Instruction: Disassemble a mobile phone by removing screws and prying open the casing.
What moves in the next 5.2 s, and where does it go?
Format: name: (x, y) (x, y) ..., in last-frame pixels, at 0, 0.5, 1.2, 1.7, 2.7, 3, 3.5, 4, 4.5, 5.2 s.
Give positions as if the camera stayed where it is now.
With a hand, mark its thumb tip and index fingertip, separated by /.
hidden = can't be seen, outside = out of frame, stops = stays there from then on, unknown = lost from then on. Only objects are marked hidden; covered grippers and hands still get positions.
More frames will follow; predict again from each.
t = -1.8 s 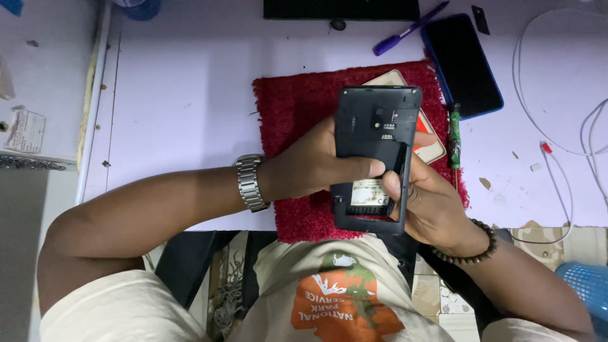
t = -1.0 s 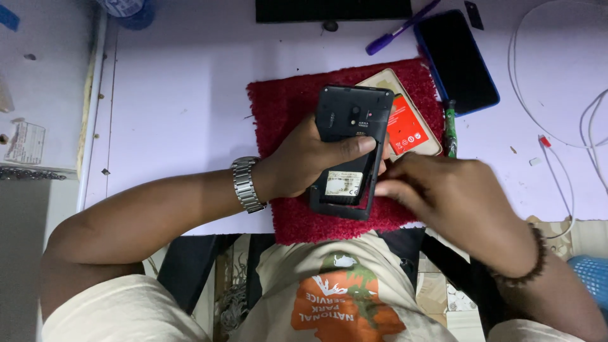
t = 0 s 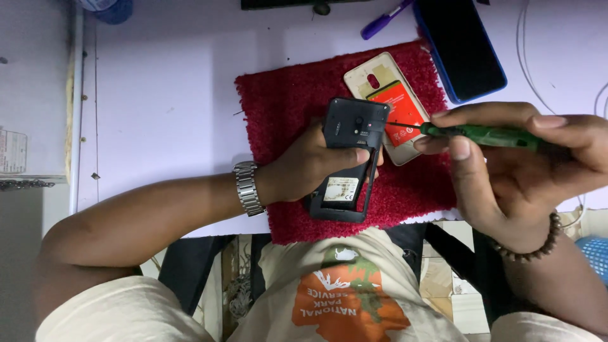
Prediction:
phone body with blue circuit board: (347, 159) (344, 158) (343, 159) (345, 159) (346, 160) (352, 164) (369, 167) (375, 162) stops
black plastic phone midframe: (350, 153) (348, 152) (346, 153) (349, 153) (349, 154) (355, 159) (372, 162) (379, 159) stops
green screwdriver: (480, 135) (444, 138) (446, 141) (441, 148) (488, 138) (479, 132) (466, 122) stops
left hand: (366, 156)/(376, 155) (363, 156)/(375, 153) (363, 158)/(375, 154) (364, 158)/(375, 151) (367, 160)/(377, 150) (370, 167)/(393, 144) (374, 165)/(369, 117) (388, 184)/(408, 111) (377, 175)/(402, 112) (381, 173)/(376, 91)
right hand: (465, 136)/(538, 130) (439, 154)/(506, 155) (448, 159)/(476, 139) (423, 172)/(468, 143) (495, 95)/(504, 69) (406, 144)/(418, 109) (395, 166)/(383, 87) (398, 163)/(399, 88) (391, 160)/(399, 90) (397, 147)/(391, 85)

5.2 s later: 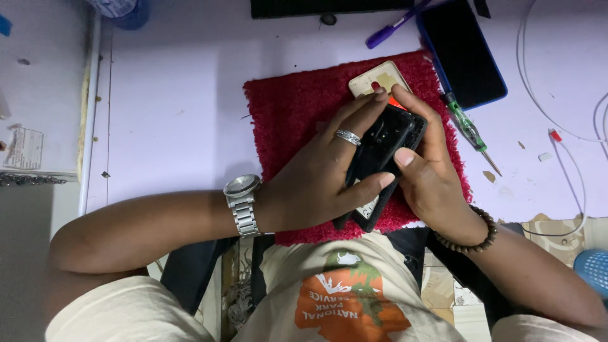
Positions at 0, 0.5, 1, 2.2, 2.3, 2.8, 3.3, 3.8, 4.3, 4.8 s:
phone body with blue circuit board: (381, 166) (380, 175) (381, 179) (381, 177) (377, 175) (358, 168) (340, 195) stops
black plastic phone midframe: (385, 161) (384, 171) (385, 175) (389, 175) (386, 173) (364, 167) (347, 192) stops
green screwdriver: (467, 128) (467, 128) (467, 128) (467, 128) (467, 128) (467, 128) (459, 116) (474, 150) (443, 158) (445, 169)
left hand: (386, 177)/(382, 98) (387, 185)/(381, 89) (382, 171)/(392, 112) (375, 177)/(397, 113) (370, 170)/(378, 107) (369, 155)/(383, 75) (357, 177)/(385, 135) (357, 178)/(388, 134) (354, 177)/(380, 140) (351, 177)/(384, 141)
right hand: (402, 151)/(396, 93) (398, 149)/(390, 107) (396, 155)/(392, 115) (399, 169)/(410, 130) (398, 160)/(403, 130) (394, 161)/(397, 177) (463, 131)/(483, 102) (455, 156)/(525, 142) (418, 174)/(482, 180) (453, 179)/(462, 146)

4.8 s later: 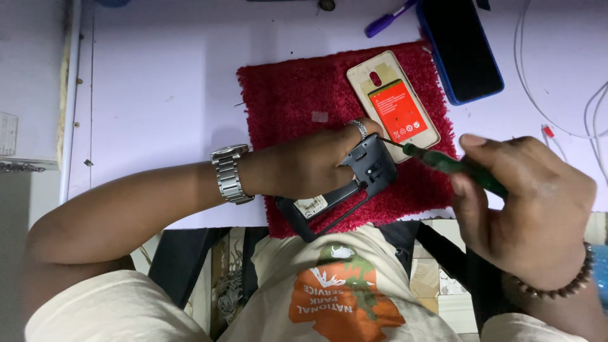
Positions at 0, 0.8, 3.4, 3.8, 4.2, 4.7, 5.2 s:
phone body with blue circuit board: (335, 191) (337, 192) (362, 175) (374, 168) (392, 148) (402, 160) (396, 159)
black plastic phone midframe: (342, 187) (345, 189) hidden (539, 156) (528, 156) stops
left hand: (350, 171)/(385, 134) (351, 171)/(390, 133) (368, 126)/(376, 156) (361, 142)/(382, 104) (353, 172)/(388, 78) (365, 188)/(396, 95) (364, 183)/(396, 91)
right hand: (455, 175)/(465, 141) (443, 184)/(461, 173) unknown

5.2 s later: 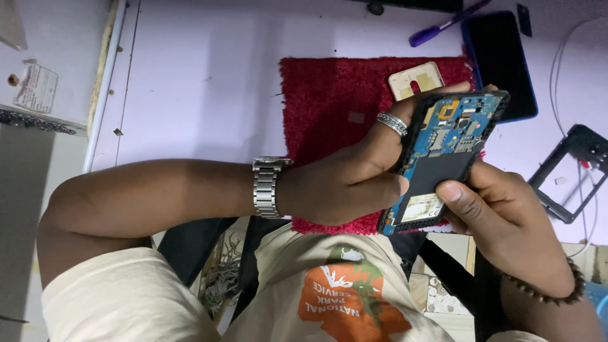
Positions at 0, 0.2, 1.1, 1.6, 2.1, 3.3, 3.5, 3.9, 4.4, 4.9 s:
phone body with blue circuit board: (440, 161) (438, 161) (437, 143) (438, 144) (436, 143) (440, 144) (439, 143) (440, 137) stops
left hand: (415, 179)/(462, 91) (410, 178)/(454, 95) (423, 194)/(446, 75) (426, 190)/(448, 74) (404, 178)/(444, 95) (410, 181)/(450, 93) (427, 152)/(455, 87) (423, 131)/(450, 87) (416, 154)/(448, 82) (422, 134)/(450, 84)
right hand: (444, 188)/(446, 209) (441, 186)/(453, 211) (438, 157)/(440, 183) (437, 158)/(435, 185) (440, 165)/(427, 180) (441, 168)/(436, 183) (441, 166)/(440, 184) (445, 160)/(454, 187) stops

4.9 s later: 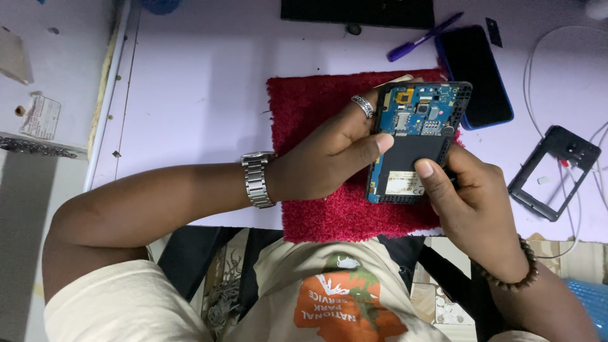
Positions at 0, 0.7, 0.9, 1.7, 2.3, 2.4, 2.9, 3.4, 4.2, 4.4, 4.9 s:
phone body with blue circuit board: (416, 143) (415, 144) (417, 146) (414, 143) (393, 132) (389, 129) (385, 130) (393, 135) (392, 135) (393, 135) (402, 144)
left hand: (391, 141)/(415, 94) (394, 160)/(411, 81) (392, 162)/(411, 84) (391, 159)/(405, 85) (379, 140)/(389, 101) (375, 137)/(385, 106) (370, 138)/(383, 108) (374, 145)/(382, 103) (374, 145)/(383, 101) (374, 145)/(387, 97) (377, 158)/(393, 120)
right hand: (424, 164)/(435, 187) (422, 165)/(432, 188) (422, 168)/(415, 161) (422, 163)/(434, 187) (417, 157)/(427, 155) (404, 166)/(408, 158) (384, 184)/(378, 179) (396, 179)/(403, 174) (430, 155)/(438, 154) (434, 155)/(442, 152) (448, 153)/(457, 146)

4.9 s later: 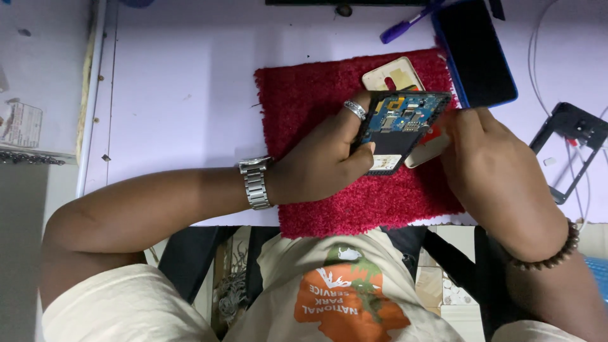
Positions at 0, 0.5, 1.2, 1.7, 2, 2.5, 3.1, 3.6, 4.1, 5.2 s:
phone body with blue circuit board: (398, 132) (399, 134) (396, 122) (384, 131) (373, 122) (367, 115) (363, 116) (369, 118) (373, 123) (384, 135)
left hand: (373, 148)/(388, 106) (388, 154)/(403, 108) (387, 160)/(395, 90) (381, 140)/(403, 105) (339, 101)/(407, 140) (332, 92)/(400, 138) (328, 91)/(401, 129) (341, 112)/(398, 131) (339, 121)/(361, 141) (357, 159)/(379, 131)
right hand: (448, 138)/(457, 130) (447, 130)/(465, 134) (454, 131)/(464, 131) (453, 130)/(463, 127) (483, 144)/(446, 130) outside/(356, 315) (358, 246)/(336, 230) (333, 327)/(301, 288) outside/(316, 307) (367, 166)/(402, 135)

